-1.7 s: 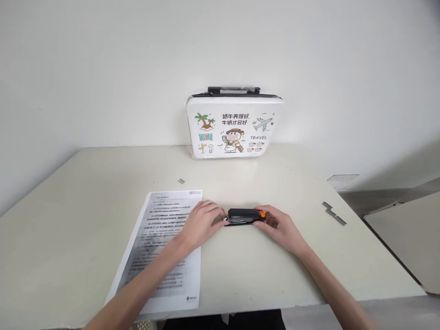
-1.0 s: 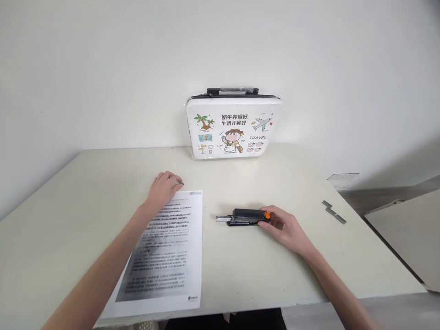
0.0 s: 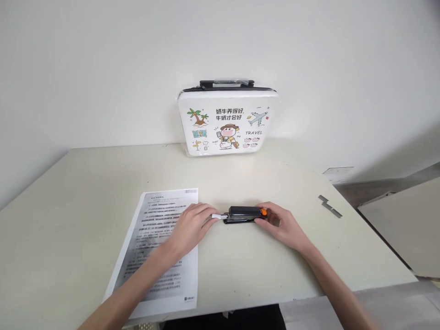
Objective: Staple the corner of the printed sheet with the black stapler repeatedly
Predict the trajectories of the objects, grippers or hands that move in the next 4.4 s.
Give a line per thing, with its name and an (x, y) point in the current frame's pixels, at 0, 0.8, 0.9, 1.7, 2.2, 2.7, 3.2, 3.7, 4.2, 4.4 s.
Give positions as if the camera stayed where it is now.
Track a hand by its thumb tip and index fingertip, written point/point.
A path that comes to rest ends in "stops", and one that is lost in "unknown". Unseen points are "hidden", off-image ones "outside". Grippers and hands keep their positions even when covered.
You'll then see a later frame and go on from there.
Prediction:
black stapler with orange button: (245, 214) (245, 214) (245, 215) (245, 219) (245, 219) (247, 220) (236, 222) (233, 221) stops
printed paper sheet: (160, 247) (160, 247) (160, 247) (160, 247) (175, 267) (200, 284) (202, 288) (210, 287) stops
left hand: (218, 217)/(220, 216) (217, 221)/(217, 217) (214, 224)/(217, 221) (219, 214)/(216, 205) (194, 202)/(188, 204) (209, 223)/(206, 215) (227, 264)/(231, 237) (235, 265)/(237, 241) stops
right hand: (257, 219)/(255, 211) (257, 218)/(255, 211) (258, 218)/(254, 211) (257, 221)/(253, 212) (257, 222)/(253, 213) (258, 224)/(255, 215) (229, 199)/(226, 207) (224, 199)/(221, 204) (223, 201)/(222, 206) (223, 201)/(223, 208)

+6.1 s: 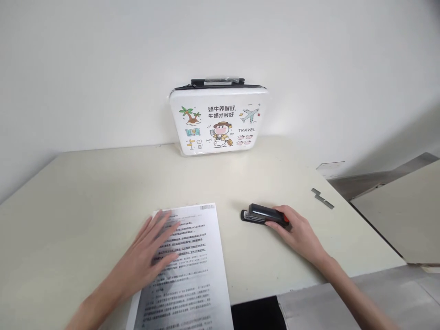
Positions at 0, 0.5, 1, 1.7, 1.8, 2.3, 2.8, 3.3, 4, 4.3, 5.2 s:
black stapler with orange button: (265, 215) (272, 215) (283, 209) (232, 188) (223, 187) (218, 191) (219, 191) (219, 191) (215, 195) (209, 201) (219, 189)
printed paper sheet: (181, 268) (210, 245) (260, 209) (279, 203) stops
left hand: (175, 254)/(180, 224) (194, 235)/(197, 207) (250, 201)/(243, 181) (203, 189)/(206, 186) (195, 187)/(197, 186) (194, 188)/(196, 186) (180, 182)/(183, 180) (172, 182)/(178, 182) (180, 183)/(194, 185) (184, 187)/(197, 186) (201, 198)/(203, 182)
right hand: (268, 221)/(270, 214) (275, 221)/(277, 215) (286, 217)/(290, 211) (235, 191)/(239, 189) (226, 191)/(229, 188) (231, 187)/(226, 188) (236, 185)/(229, 189) (235, 186)/(229, 188) (229, 199)/(223, 197) (224, 204)/(215, 210) (235, 196)/(226, 195)

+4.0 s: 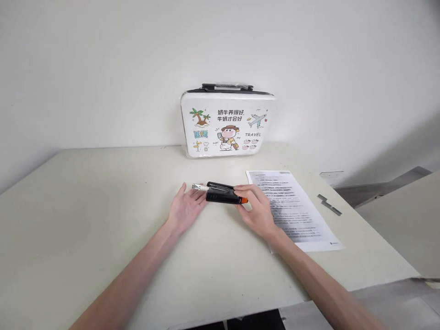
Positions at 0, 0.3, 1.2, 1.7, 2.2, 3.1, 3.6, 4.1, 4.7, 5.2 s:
black stapler with orange button: (225, 193) (220, 199) (229, 188) (232, 185) (243, 179) (166, 170) (166, 165) stops
short piece of staples: hidden hidden hidden (193, 194) (197, 195) (198, 206) (237, 198) (274, 191) hidden hidden
left hand: (188, 182)/(202, 184) (190, 186)/(205, 185) (209, 197)/(211, 182) (199, 186)/(200, 183) (198, 197)/(197, 181) (196, 192)/(200, 193) (187, 189)/(194, 186) (194, 185)/(207, 185) (196, 185)/(207, 185) (199, 184)/(209, 185)
right hand: (238, 199)/(233, 196) (234, 203)/(225, 209) (245, 196)/(237, 194) (244, 192)/(240, 188) (245, 186)/(250, 181) (167, 173)/(173, 167) (191, 192)/(191, 188) (278, 194)/(272, 190) (338, 212)/(344, 203) (322, 199)/(331, 191)

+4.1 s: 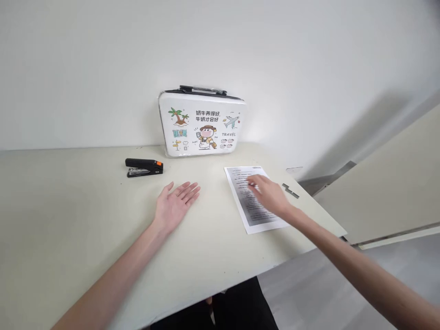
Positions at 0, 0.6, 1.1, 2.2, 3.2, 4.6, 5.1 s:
printed paper sheet: (255, 197) (255, 197) (255, 197) (255, 197) (255, 197) (157, 228) (143, 228)
left hand: (176, 184)/(189, 184) (178, 184)/(189, 183) (181, 183)/(191, 183) (245, 208)/(246, 193) (222, 207)/(221, 194) (138, 237)/(150, 224) unknown
right hand: (252, 186)/(247, 184) (298, 198)/(301, 191) (286, 189)/(292, 183) (284, 189)/(291, 181) (291, 195)/(298, 188) (283, 189)/(288, 191) (280, 190)/(284, 191)

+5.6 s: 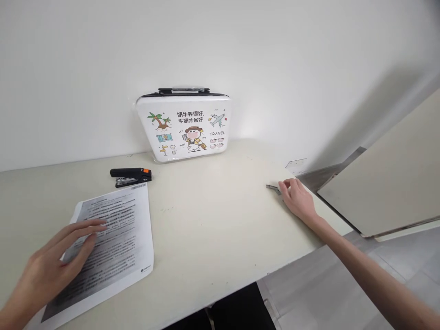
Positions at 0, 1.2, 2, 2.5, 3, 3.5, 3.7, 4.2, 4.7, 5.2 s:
printed paper sheet: (104, 244) (104, 244) (104, 244) (104, 244) (104, 244) (104, 244) (104, 244) (104, 244) (107, 240) (105, 265)
bunch of gray staple strips: (274, 189) (263, 188) (258, 205) (248, 202) (239, 199) (234, 213) (231, 223) (234, 242) (238, 239) (203, 214)
right hand: (279, 184)/(282, 186) (261, 184)/(265, 188) (255, 187)/(252, 197) (265, 181)/(274, 189) (234, 196)/(246, 204) (234, 196)/(221, 204) (236, 201)/(216, 204) (240, 217)/(221, 211) (234, 218)/(225, 210) (192, 199)/(197, 203)

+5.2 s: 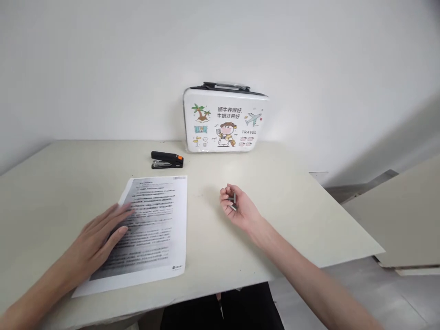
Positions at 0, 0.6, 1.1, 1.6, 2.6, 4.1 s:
printed paper sheet: (144, 228) (149, 242) (153, 239) stops
bunch of gray staple strips: (233, 201) (205, 184) (187, 174) (186, 173) (187, 172) (203, 162)
left hand: (126, 230)/(135, 212) (126, 246)/(138, 229) (131, 243)/(139, 226) (132, 243)/(139, 226) (119, 232)/(125, 219) (165, 183)/(167, 181)
right hand: (225, 185)/(230, 189) (181, 154)/(190, 169) (185, 151)/(185, 163) (200, 154)/(197, 162) (192, 177)/(197, 171) (202, 156)/(202, 165)

